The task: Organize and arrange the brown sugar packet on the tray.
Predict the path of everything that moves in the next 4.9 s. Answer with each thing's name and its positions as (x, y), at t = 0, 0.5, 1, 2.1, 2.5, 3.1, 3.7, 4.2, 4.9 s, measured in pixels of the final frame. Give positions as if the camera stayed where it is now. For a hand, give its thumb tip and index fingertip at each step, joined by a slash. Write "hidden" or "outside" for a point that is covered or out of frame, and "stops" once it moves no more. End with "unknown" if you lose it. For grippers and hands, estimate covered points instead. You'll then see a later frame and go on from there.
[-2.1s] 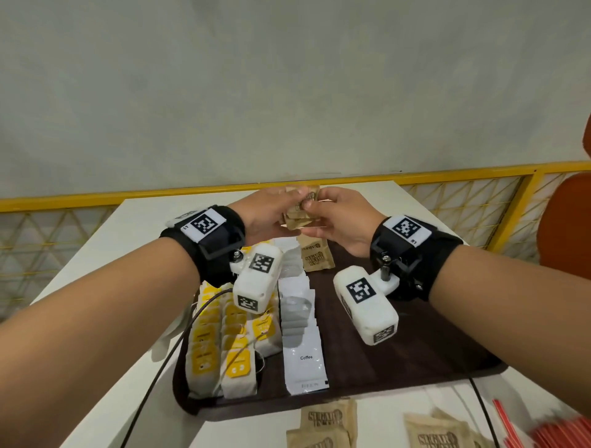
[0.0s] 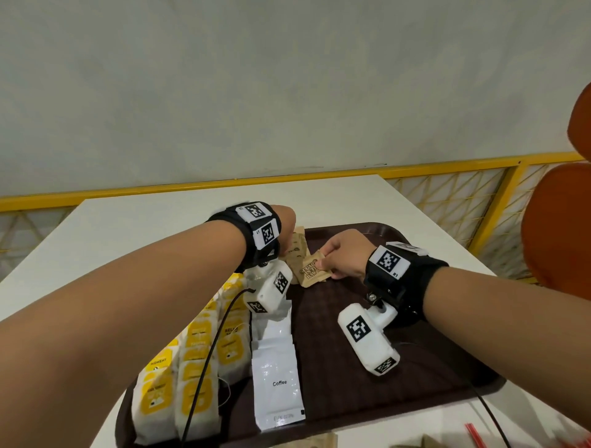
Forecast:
brown sugar packet: (314, 269) (313, 269) (305, 265) (301, 270) (298, 273) stops
right hand: (317, 265)/(321, 259) (315, 265)/(318, 262) (309, 260)/(312, 255) (309, 273)/(315, 258) (310, 244)/(313, 247) (316, 241)/(317, 242) (319, 283)/(318, 285) (315, 281)/(319, 281) (314, 276)/(318, 281)

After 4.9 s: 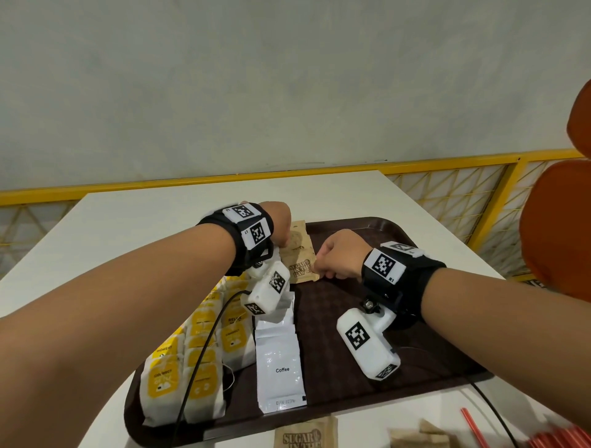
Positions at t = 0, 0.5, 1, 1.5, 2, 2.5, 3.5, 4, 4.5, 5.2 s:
left hand: (287, 240)/(281, 236) (293, 244)/(284, 241) (292, 245)/(285, 242) (286, 236)/(285, 238) (289, 244)/(287, 243) (289, 244)/(287, 244) (288, 237)/(286, 238) (230, 242)/(248, 245) (224, 255)/(248, 259) (222, 262)/(249, 262)
right hand: (315, 269)/(318, 273) (312, 269)/(318, 276) (314, 266)/(319, 265) (314, 268)/(320, 272) (322, 250)/(316, 238) (315, 251)/(311, 236) (312, 262)/(317, 257) (288, 295)/(278, 298) (286, 292)/(291, 287) (272, 301)/(271, 296)

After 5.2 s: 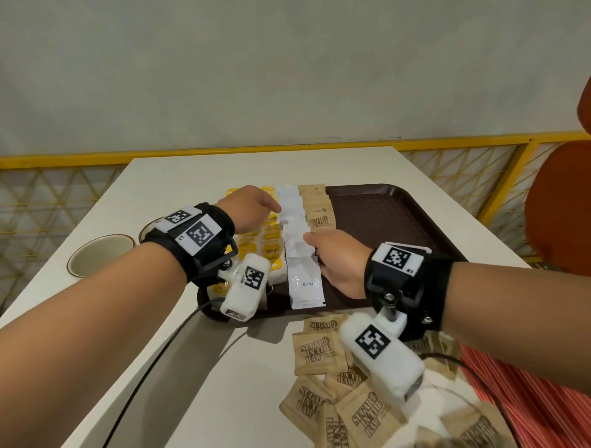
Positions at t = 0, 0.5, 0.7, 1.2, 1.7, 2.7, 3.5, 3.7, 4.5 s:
bunch of brown sugar packets: (432, 349) (432, 349) (416, 340) (472, 424) (456, 398) (414, 410) (327, 273) (344, 264) (317, 309)
brown sugar packet: (319, 352) (321, 351) (326, 356) (317, 335) (292, 289) (288, 296) (271, 274) (268, 291) (276, 323)
brown sugar packet: (370, 414) (370, 414) (370, 414) (370, 414) (370, 414) (322, 347) (298, 281) (320, 268) (298, 327)
left hand: (262, 206)/(281, 209) (324, 385)/(345, 366) (344, 420)/(368, 375) (334, 395)/(350, 348) (314, 332)/(324, 325) (323, 349)/(321, 338) (299, 284)/(309, 281) (268, 278)/(305, 286) (252, 259)/(287, 264)
right hand: (300, 237)/(299, 237) (409, 340)/(420, 330) (413, 361)/(405, 319) outside/(419, 393) (442, 407)/(429, 379) (399, 425)/(392, 411) (313, 272)/(305, 260) (337, 262)/(326, 250) (303, 311)/(288, 306)

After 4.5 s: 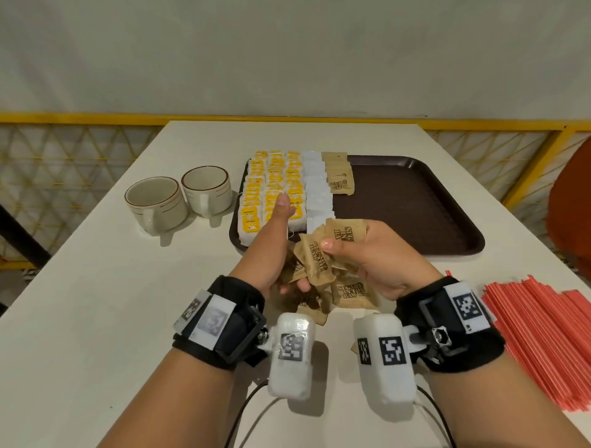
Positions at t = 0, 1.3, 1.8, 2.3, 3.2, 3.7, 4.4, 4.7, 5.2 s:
bunch of brown sugar packets: (332, 244) (362, 215) (355, 221) (371, 213) (336, 237) (328, 242) (301, 230) (293, 233) (301, 240)
brown sugar packet: (294, 266) (302, 228) (300, 236) (285, 230) (269, 215) (294, 226) hidden hidden hidden
brown sugar packet: (315, 259) (339, 220) (320, 238) (305, 233) (293, 232) hidden hidden hidden hidden
left hand: (282, 193)/(309, 205) (291, 211)/(317, 216) (326, 233)/(332, 225) (305, 227)/(315, 220) (292, 211)/(292, 194) (320, 226)/(321, 219) (282, 198)/(305, 209) (283, 198)/(303, 209) (270, 194)/(323, 219)
right hand: (321, 241)/(308, 238) (353, 211)/(348, 205) (333, 223)/(335, 215) (361, 207)/(360, 200) (329, 225)/(316, 216) (314, 245)/(320, 225) (297, 228)/(310, 212) (291, 245)/(294, 179) (300, 272)/(273, 217)

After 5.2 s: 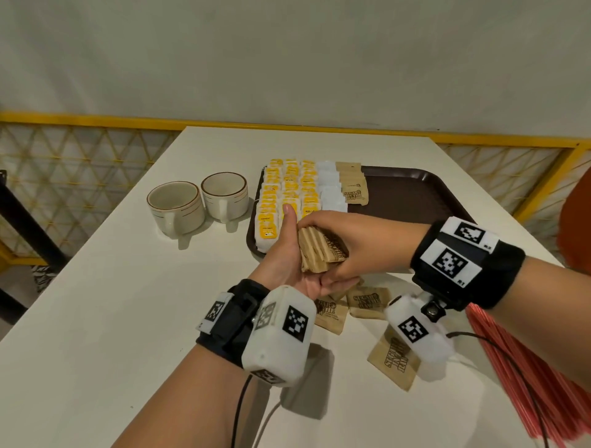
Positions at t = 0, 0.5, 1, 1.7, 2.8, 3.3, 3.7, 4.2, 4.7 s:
bunch of brown sugar packets: (320, 248) (329, 243) (340, 263) (329, 253) (321, 253) (317, 234) (320, 238) (321, 239) (316, 155)
brown sugar packet: hidden hidden hidden hidden hidden hidden hidden (346, 218) (371, 198)
left hand: (291, 202)/(342, 229) (285, 205)/(348, 236) (302, 208)/(365, 246) (303, 212)/(357, 233) (290, 199)/(348, 229) (344, 229)/(342, 213) (348, 240)/(350, 230) (312, 205)/(336, 213) (332, 162)/(341, 159)
right hand: (319, 280)/(293, 226) (328, 268)/(319, 233) (354, 280)/(307, 250) (320, 280)/(311, 218) (315, 284)/(299, 243) (303, 261)/(306, 231) (335, 234)/(319, 218) (350, 223)/(344, 215) (372, 199)/(376, 193)

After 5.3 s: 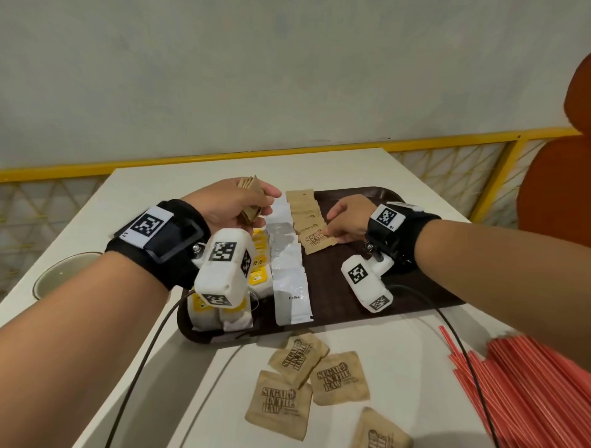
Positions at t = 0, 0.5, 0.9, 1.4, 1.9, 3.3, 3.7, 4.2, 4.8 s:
bunch of brown sugar packets: (249, 199) (253, 202) (274, 210) (288, 218) (305, 217) (299, 198) hidden hidden hidden
brown sugar packet: hidden hidden (303, 198) (299, 211) (320, 201) (325, 250) (323, 258) (333, 258) (339, 260)
left hand: (270, 200)/(279, 196) (271, 208)/(282, 197) (296, 215)/(305, 207) (284, 161)/(324, 212) (310, 171)/(309, 190) (307, 205)/(297, 204) (314, 219)/(313, 216) (314, 232)/(314, 237) (312, 248)/(303, 242)
right hand: (324, 234)/(329, 221) (319, 240)/(328, 223) (296, 208)/(286, 190) (299, 215)/(302, 202) (324, 197)/(336, 191) (323, 242)/(329, 229) (328, 232)/(331, 224) (342, 253)/(338, 245) (346, 256)/(343, 252)

